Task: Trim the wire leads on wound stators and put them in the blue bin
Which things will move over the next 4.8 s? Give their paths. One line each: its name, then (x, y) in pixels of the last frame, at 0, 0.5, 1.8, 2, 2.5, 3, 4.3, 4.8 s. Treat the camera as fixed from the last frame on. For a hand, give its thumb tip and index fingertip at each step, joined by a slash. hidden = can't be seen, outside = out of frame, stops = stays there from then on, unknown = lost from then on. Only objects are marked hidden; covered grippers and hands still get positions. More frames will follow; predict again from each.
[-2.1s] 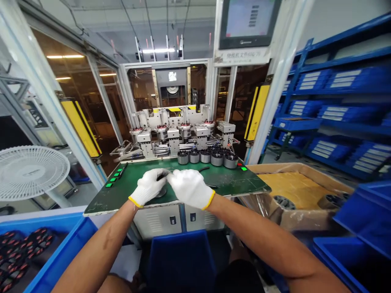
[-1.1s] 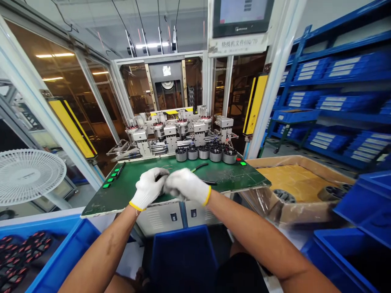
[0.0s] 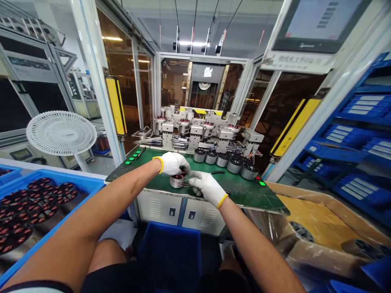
left hand: (179, 172)/(188, 173) (175, 172)/(174, 170) (154, 154)/(153, 144) (171, 185)/(186, 173) (173, 190)/(187, 174) unknown
right hand: (191, 181)/(187, 174) (204, 162)/(205, 155) (194, 182)/(193, 179) (194, 182)/(193, 180) (212, 187)/(211, 187) (177, 195)/(171, 188) (175, 197)/(174, 201) (201, 183)/(196, 180)

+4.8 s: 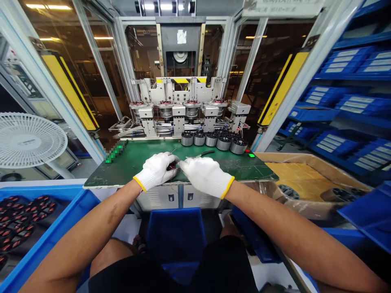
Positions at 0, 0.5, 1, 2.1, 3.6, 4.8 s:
left hand: (176, 170)/(176, 163) (165, 189)/(174, 187) (165, 167)/(171, 164) (174, 174)/(175, 168) (176, 174)/(174, 156) (174, 175)/(174, 158)
right hand: (190, 168)/(184, 165) (188, 164)/(186, 163) (188, 174)/(186, 174) (189, 160)/(183, 155) (172, 211)/(162, 197) (175, 164)/(179, 170)

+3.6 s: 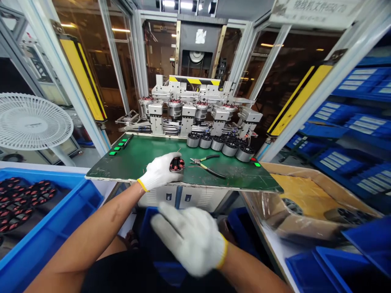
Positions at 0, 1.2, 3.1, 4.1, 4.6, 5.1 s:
copper-wound stator with wire leads: (177, 167) (173, 167) (173, 168) (170, 168) (168, 169) (169, 172)
left hand: (180, 175)/(180, 156) (177, 176)/(179, 158) (170, 179)/(181, 162) (163, 173)/(180, 162) (168, 174)/(177, 163) (175, 164)/(172, 160)
right hand: (173, 213)/(164, 197) (181, 165)/(184, 171) (175, 187)/(170, 194) (183, 177)/(179, 169) (197, 173)/(197, 173) (164, 146)/(167, 146)

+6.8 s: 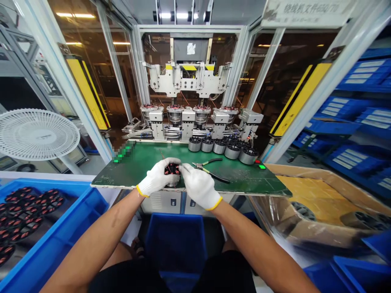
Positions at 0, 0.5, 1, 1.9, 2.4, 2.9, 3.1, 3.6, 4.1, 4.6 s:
left hand: (177, 178)/(180, 163) (166, 175)/(167, 167) (171, 195)/(180, 189) (181, 162)/(185, 157) (172, 182)/(176, 176) (179, 174)/(177, 174) (176, 179)/(178, 172) (177, 179)/(177, 171) (178, 178)/(172, 176) (175, 177)/(175, 161)
right hand: (186, 176)/(181, 168) (186, 176)/(183, 173) (190, 175)/(186, 172) (182, 193)/(181, 190) (176, 180)/(178, 174) (180, 193)/(180, 193) (186, 175)/(184, 167) (200, 161)/(193, 161) (192, 180)/(190, 179) (174, 181)/(173, 166)

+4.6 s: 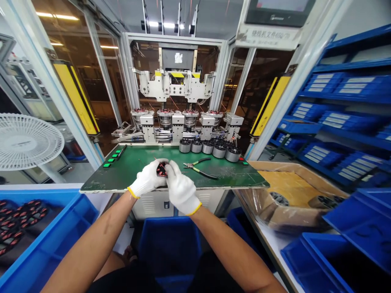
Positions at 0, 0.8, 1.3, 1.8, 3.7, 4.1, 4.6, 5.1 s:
left hand: (168, 177)/(167, 162) (168, 181)/(167, 164) (168, 181)/(168, 164) (162, 184)/(170, 167) unknown
right hand: (167, 180)/(165, 167) (176, 177)/(178, 174) (173, 181)/(171, 174) (169, 182)/(166, 191) (160, 179)/(151, 179) (173, 163)/(167, 164) (176, 160)/(173, 159) (174, 184)/(174, 190)

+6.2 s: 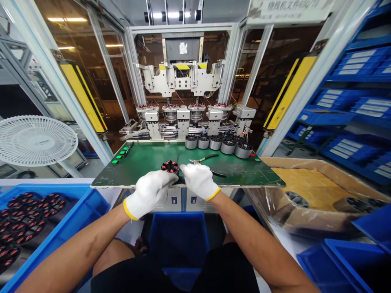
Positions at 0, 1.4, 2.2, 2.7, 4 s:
left hand: (168, 182)/(175, 179) (176, 172)/(177, 172) (173, 180)/(171, 153) (176, 178)/(175, 159) (172, 181)/(177, 162)
right hand: (186, 172)/(184, 171) (178, 187)/(179, 188) (192, 182)/(185, 171) (179, 172)/(181, 164) (177, 179)/(175, 181)

